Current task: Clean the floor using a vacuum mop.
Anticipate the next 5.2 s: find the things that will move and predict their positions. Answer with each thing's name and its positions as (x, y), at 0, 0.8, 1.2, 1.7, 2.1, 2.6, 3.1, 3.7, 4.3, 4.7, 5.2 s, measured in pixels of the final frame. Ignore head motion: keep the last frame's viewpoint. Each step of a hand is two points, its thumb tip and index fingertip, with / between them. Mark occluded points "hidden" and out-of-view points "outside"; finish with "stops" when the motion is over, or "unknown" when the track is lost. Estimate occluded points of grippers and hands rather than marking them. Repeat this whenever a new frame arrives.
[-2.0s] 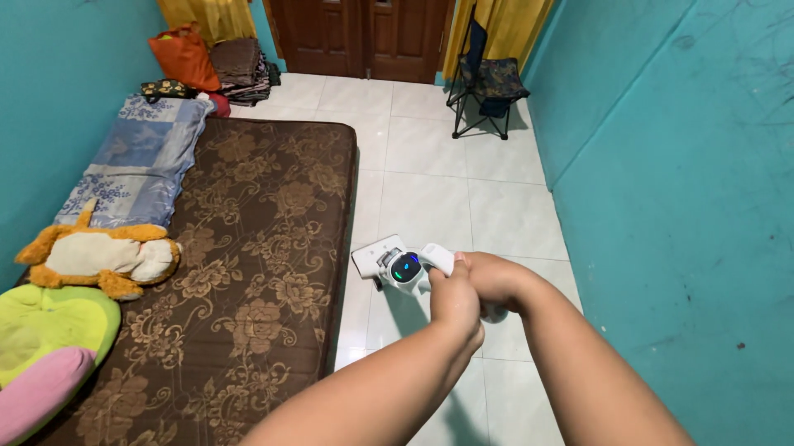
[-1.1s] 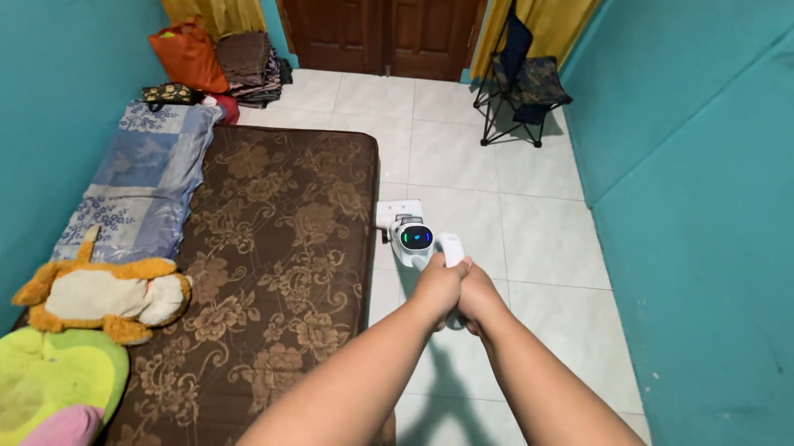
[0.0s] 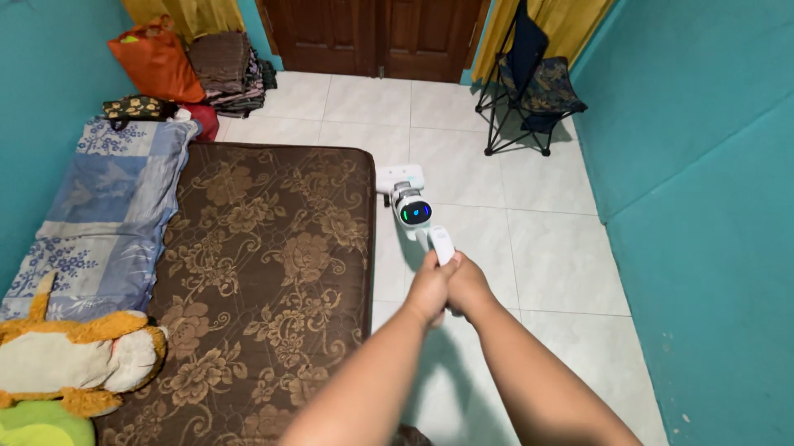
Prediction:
white cordless vacuum mop: (414, 214) (500, 432) outside (509, 343) (495, 235) (492, 194) (503, 240) outside outside outside outside
left hand: (458, 256)/(458, 252) (587, 418)/(576, 421) outside (574, 356)/(576, 353) (539, 260)/(543, 256) (523, 224)/(528, 222) (547, 267)/(546, 269) outside outside outside unknown
right hand: (432, 266)/(436, 265) outside outside (548, 359)/(534, 340) (520, 266)/(513, 256) (509, 227)/(504, 221) (513, 265)/(512, 256) outside outside outside outside

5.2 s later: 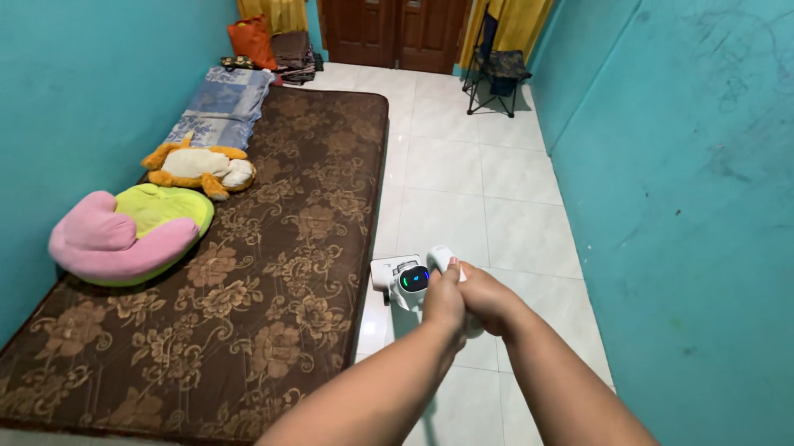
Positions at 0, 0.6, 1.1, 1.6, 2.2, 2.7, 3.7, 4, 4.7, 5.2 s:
white cordless vacuum mop: (413, 280) (398, 220) (394, 181) (400, 129) (409, 106) (414, 118) (425, 217) (428, 216) (459, 133) (471, 120)
left hand: (451, 261)/(460, 264) (433, 210)/(440, 217) (424, 184)/(431, 193) (424, 132)/(430, 140) (427, 114)/(432, 119) (432, 117)/(439, 123) (464, 175)/(463, 197) (466, 178)/(467, 197) (480, 139)/(485, 145) (489, 127)/(493, 131)
right hand: (438, 282)/(432, 275) (421, 223)/(419, 221) (414, 191)/(413, 192) (415, 140)/(414, 140) (419, 120)/(418, 121) (426, 131)/(423, 130) (443, 187)/(441, 183) (445, 182)/(446, 180) (473, 148)/(468, 150) (483, 138)/(477, 139)

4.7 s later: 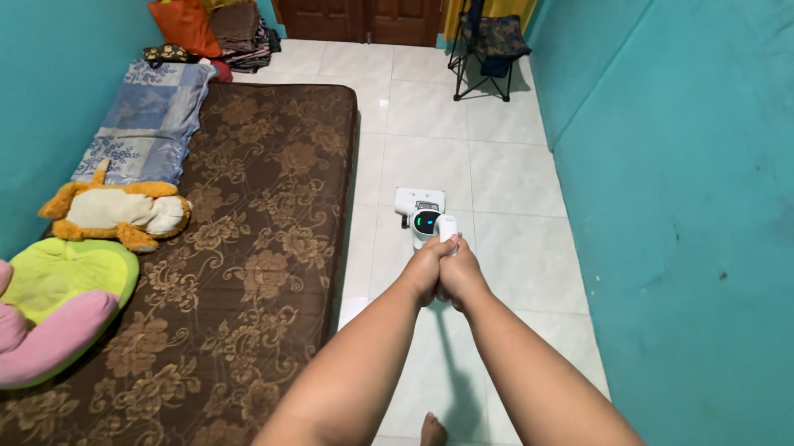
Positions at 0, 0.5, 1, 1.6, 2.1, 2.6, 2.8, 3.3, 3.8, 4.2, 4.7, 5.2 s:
white cordless vacuum mop: (426, 223) (443, 196) (461, 280) (495, 419) (499, 388) (535, 236) (540, 203) (542, 168) (563, 206) (592, 290) (624, 403) (617, 395)
left hand: (454, 238)/(462, 240) (468, 211)/(475, 209) (502, 265)/(509, 271) (562, 363)/(558, 383) (565, 350)/(558, 364) (570, 239)/(574, 248) (574, 206)/(577, 216) (573, 183)/(577, 189) (608, 212)/(607, 221) (663, 280)/(654, 285) (722, 360)/(691, 378) (737, 380)/(696, 383)
right hand: (445, 248)/(440, 242) (460, 225)/(454, 221) (485, 290)/(476, 278) (519, 361)/(504, 349) (531, 345)/(520, 330) (557, 248)/(548, 244) (564, 216)/(554, 213) (564, 193)/(555, 190) (597, 223)/(582, 219) (639, 299)/(627, 279) (653, 350)/(622, 337) (657, 351)/(623, 338)

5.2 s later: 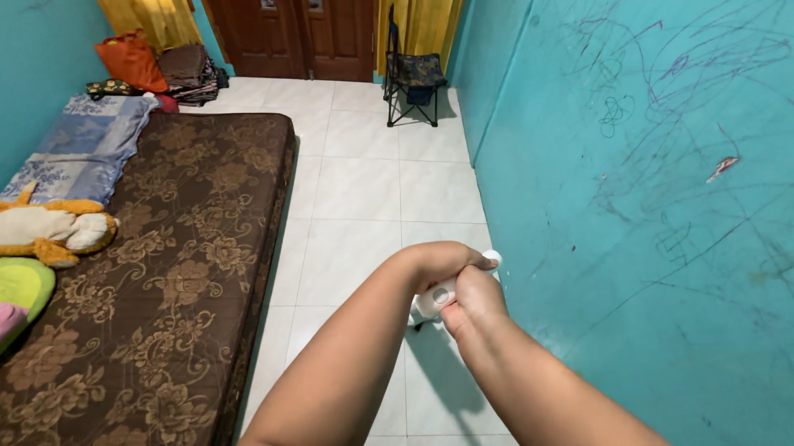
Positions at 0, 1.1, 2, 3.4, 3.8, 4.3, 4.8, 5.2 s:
white cordless vacuum mop: (434, 301) (481, 166) (497, 191) (612, 445) (607, 403) (616, 330) (568, 241) (553, 192)
left hand: (495, 263)/(487, 281) (513, 170)/(519, 177) (525, 186)/(527, 186) (700, 399)/(671, 422) (695, 364)/(658, 380) (664, 275)/(658, 297) (623, 214)/(629, 227) (600, 167)/(605, 181)
right hand: (468, 266)/(451, 263) (503, 181)/(497, 179) (520, 201)/(508, 199) (626, 381)/(618, 382) (622, 347)/(611, 345) (620, 286)/(604, 287) (605, 228)/(592, 227) (589, 185)/(583, 181)

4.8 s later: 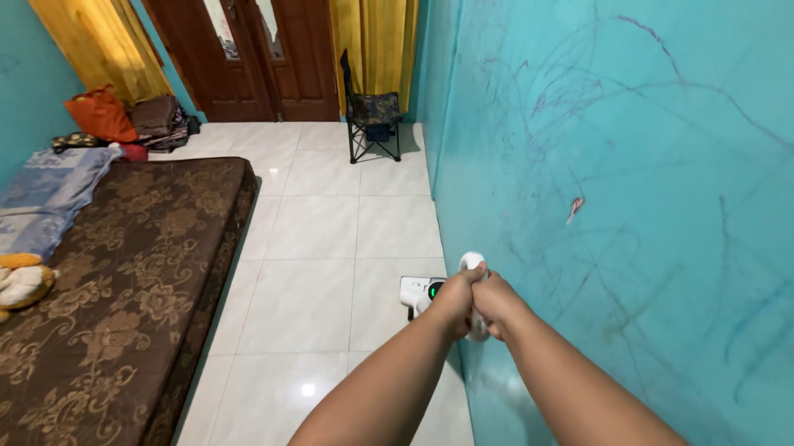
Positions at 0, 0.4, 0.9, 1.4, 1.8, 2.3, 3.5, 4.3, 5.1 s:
white cordless vacuum mop: (434, 291) (434, 238) (422, 187) (411, 155) (412, 155) (422, 186) (434, 382) outside outside
left hand: (482, 264)/(495, 276) (472, 213)/(484, 226) (451, 164)/(462, 173) (433, 148)/(441, 153) (434, 153)/(441, 157) (448, 178)/(455, 182) (486, 357)/(500, 373) outside outside
right hand: (469, 278)/(464, 275) (465, 231)/(469, 224) (445, 176)/(446, 177) (428, 155)/(427, 157) (428, 162)/(425, 166) (442, 186)/(441, 187) (470, 387)/(465, 358) outside outside

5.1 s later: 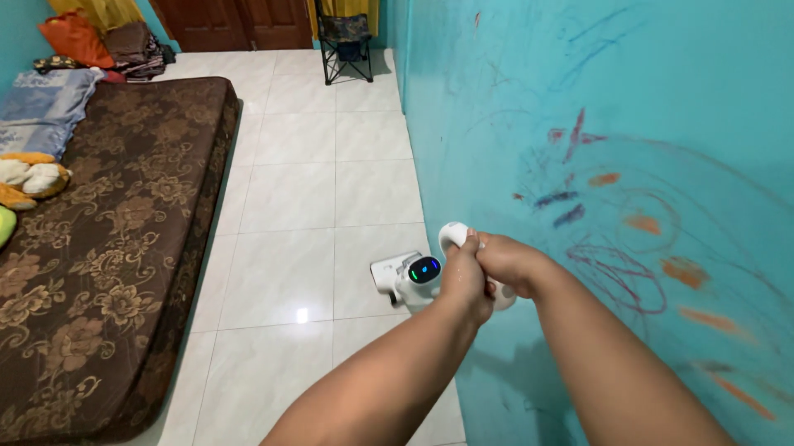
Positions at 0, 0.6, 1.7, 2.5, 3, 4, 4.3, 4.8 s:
white cordless vacuum mop: (423, 270) (365, 178) (353, 211) (367, 357) (290, 283) (272, 162) (263, 176) (216, 244)
left hand: (468, 232)/(478, 242) (395, 171)/(402, 174) (403, 210)/(396, 228) (356, 276)/(370, 299) (340, 248)/(356, 269) (303, 187)/(310, 197) (294, 202)/(294, 215) (264, 257)/(262, 282)
right hand: (466, 258)/(448, 253) (391, 178)/(383, 185) (378, 217)/(372, 222) (345, 316)/(334, 315) (329, 279)/(319, 279) (284, 189)/(280, 195) (272, 203)/(268, 208) (241, 260)/(234, 268)

